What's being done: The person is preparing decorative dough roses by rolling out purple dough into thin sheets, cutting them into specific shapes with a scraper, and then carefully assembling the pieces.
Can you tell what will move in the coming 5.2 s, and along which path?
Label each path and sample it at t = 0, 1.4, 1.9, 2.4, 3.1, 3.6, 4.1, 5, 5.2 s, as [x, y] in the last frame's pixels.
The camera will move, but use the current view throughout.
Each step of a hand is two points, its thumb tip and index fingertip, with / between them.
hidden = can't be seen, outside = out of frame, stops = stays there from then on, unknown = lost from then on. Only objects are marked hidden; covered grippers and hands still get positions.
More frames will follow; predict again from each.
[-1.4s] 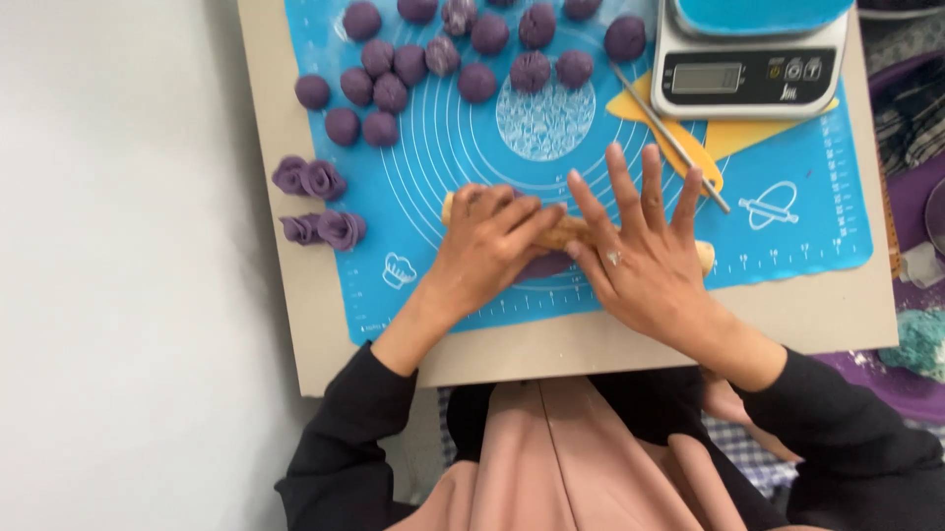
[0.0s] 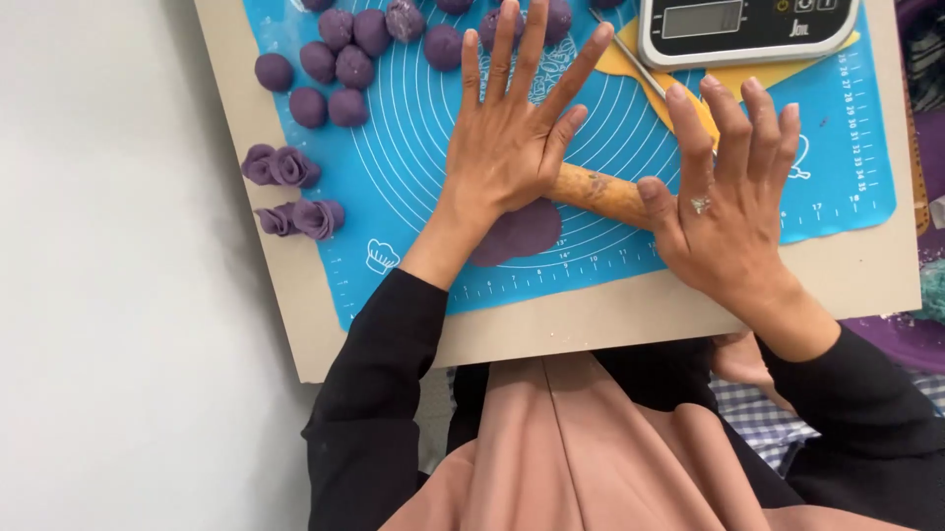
wooden rolling pin: [608, 196] [616, 174] [589, 146] [600, 158] [599, 276] [618, 227] [615, 210] [618, 201] [624, 191]
left hand: [584, 103]/[601, 38] [539, 113]/[522, 52] unknown
right hand: [643, 180]/[672, 93] [632, 141]/[637, 73] [597, 168]/[626, 89] [627, 187]/[657, 153] [613, 310]/[636, 255] [644, 272]/[675, 235] [656, 262]/[678, 219] [625, 245]/[660, 199] [645, 223]/[662, 184]

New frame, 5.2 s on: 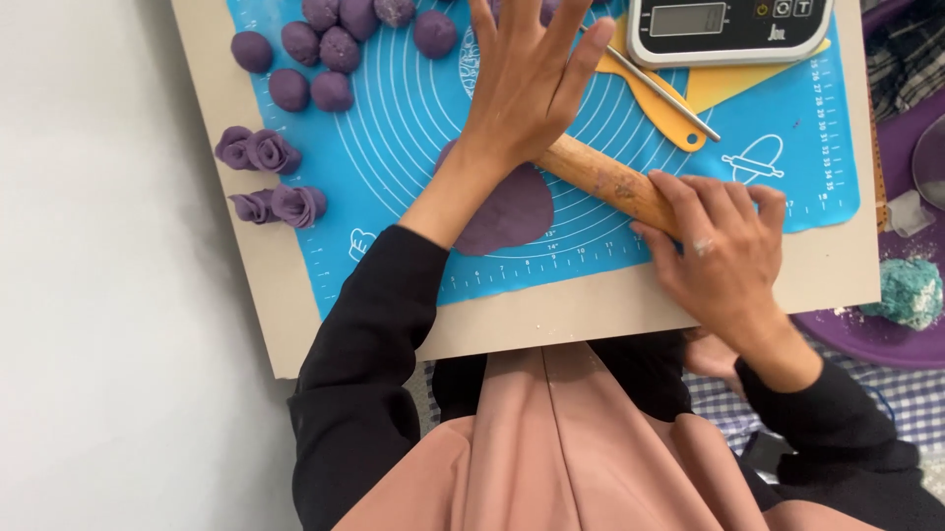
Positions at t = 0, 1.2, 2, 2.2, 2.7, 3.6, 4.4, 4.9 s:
wooden rolling pin: [617, 183] [507, 233] [484, 217] [476, 211] [432, 208] [408, 198] [541, 193] [561, 196]
left hand: [601, 35]/outside [500, 250]/[477, 185] [464, 268]/[441, 239] [456, 266]/[436, 241] [434, 270]/[403, 232] [396, 269]/[366, 239] [492, 229]/[486, 186] [514, 212]/[507, 171]
right hand: [636, 215]/[654, 176] [478, 195]/[464, 120] [425, 186]/[403, 104] [399, 181]/[366, 111] [326, 167]/[287, 93] unknown

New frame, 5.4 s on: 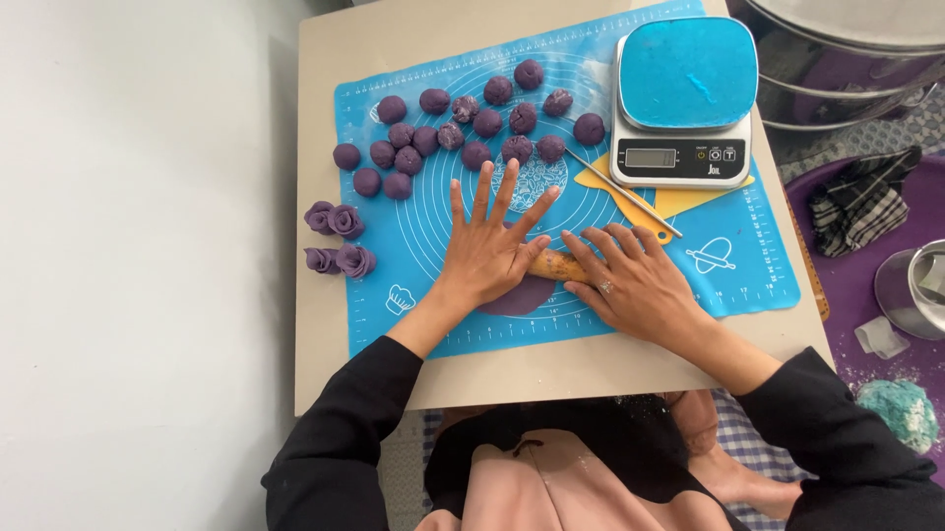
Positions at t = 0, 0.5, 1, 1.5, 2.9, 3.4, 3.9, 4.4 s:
wooden rolling pin: [569, 268] [571, 270] [577, 244] [585, 223] [553, 239] [550, 217] [542, 255] [535, 279]
left hand: [550, 238]/[558, 190] [541, 238]/[549, 191] [567, 187]/[570, 135] [537, 138]/[544, 93] [518, 202]/[517, 158] [499, 138]/[494, 95] [513, 197]/[511, 147] [501, 240]/[489, 184]
right hand: [572, 288]/[568, 243] [571, 293]/[559, 246] [584, 264]/[581, 215] [599, 242]/[610, 211] [574, 239]/[565, 199] [561, 233]/[567, 202] [547, 273]/[547, 241] [542, 294]/[519, 257]

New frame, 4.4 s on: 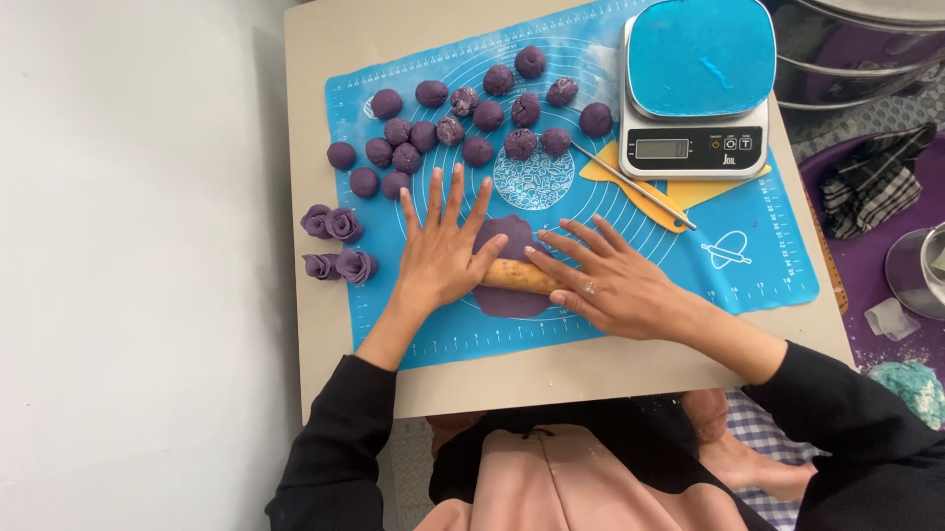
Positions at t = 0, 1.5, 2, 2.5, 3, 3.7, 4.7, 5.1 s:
wooden rolling pin: [543, 280] [501, 255] [519, 269] [566, 281] [582, 301] [480, 264] [418, 248] [418, 234]
left hand: [507, 241]/[492, 182] [480, 300]/[466, 270] [506, 318]/[484, 286] [531, 340]/[515, 303] [543, 347]/[524, 319] [458, 296]/[441, 264] [419, 291]/[391, 270] [411, 275]/[386, 258]
right hand: [552, 297]/[526, 258] [475, 191]/[467, 154] [489, 217]/[462, 178] [558, 248]/[529, 202] [609, 295]/[575, 244] [493, 228]/[479, 194] [629, 194]/[631, 171] [620, 190]/[615, 179]

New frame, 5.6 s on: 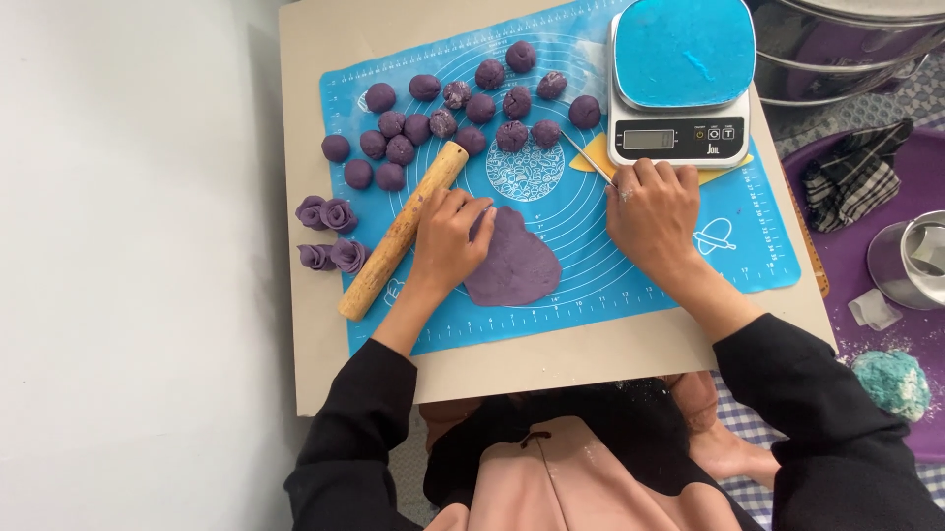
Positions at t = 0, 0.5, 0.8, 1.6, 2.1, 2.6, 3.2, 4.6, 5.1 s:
yellow scraper with handle: [616, 171] [616, 171] [618, 171] [631, 209] [584, 145] [458, 215] [438, 188] [474, 205] [481, 202]
thin metal stick: [607, 178] [596, 182] [577, 184] stops
left hand: [492, 209]/[490, 203] [470, 203]/[471, 201] [471, 204]/[472, 202] [472, 214]/[474, 205] [485, 223]/[477, 188] [473, 215]/[460, 195] [460, 195]/[468, 192] [489, 201]/[494, 212] [497, 205]/[500, 211]
right hand: [615, 187]/[622, 182] [602, 192]/[610, 188] [616, 187]/[623, 182] [641, 236]/[669, 228] [620, 179]/[620, 147] [493, 217]/[467, 215] [504, 242]/[495, 221] [500, 268]/[500, 215] [497, 279]/[499, 212]

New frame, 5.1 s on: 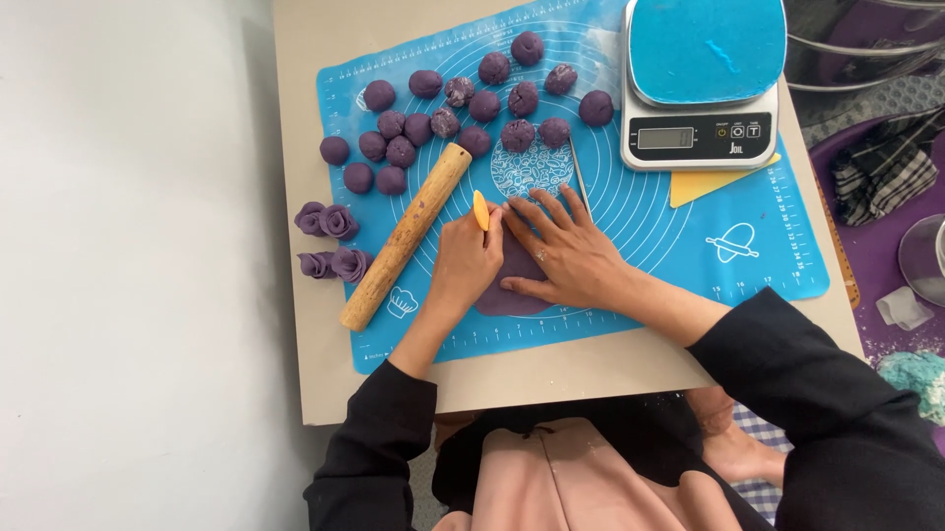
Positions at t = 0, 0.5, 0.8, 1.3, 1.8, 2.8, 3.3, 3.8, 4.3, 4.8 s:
yellow scraper with handle: [481, 215] [480, 190] [475, 167] [457, 169] [475, 288] [484, 343] [454, 271] [440, 268] [463, 244] [560, 215]
left hand: [500, 211]/[504, 216] [495, 191]/[500, 197] [491, 169]/[497, 176] [477, 153]/[483, 158] [500, 266]/[494, 301] [507, 319]/[505, 336] [468, 269]/[477, 269] [454, 270]/[460, 271] [469, 244]/[484, 243] [449, 203]/[438, 179]
right hand: [501, 287]/[504, 216] [502, 290]/[503, 214] [502, 291]/[505, 215] [504, 289]/[506, 214] [520, 250]/[506, 210] [518, 255]/[511, 211] [518, 256]/[509, 212] [516, 254]/[509, 210] [515, 252]/[505, 208] [532, 236]/[528, 226]

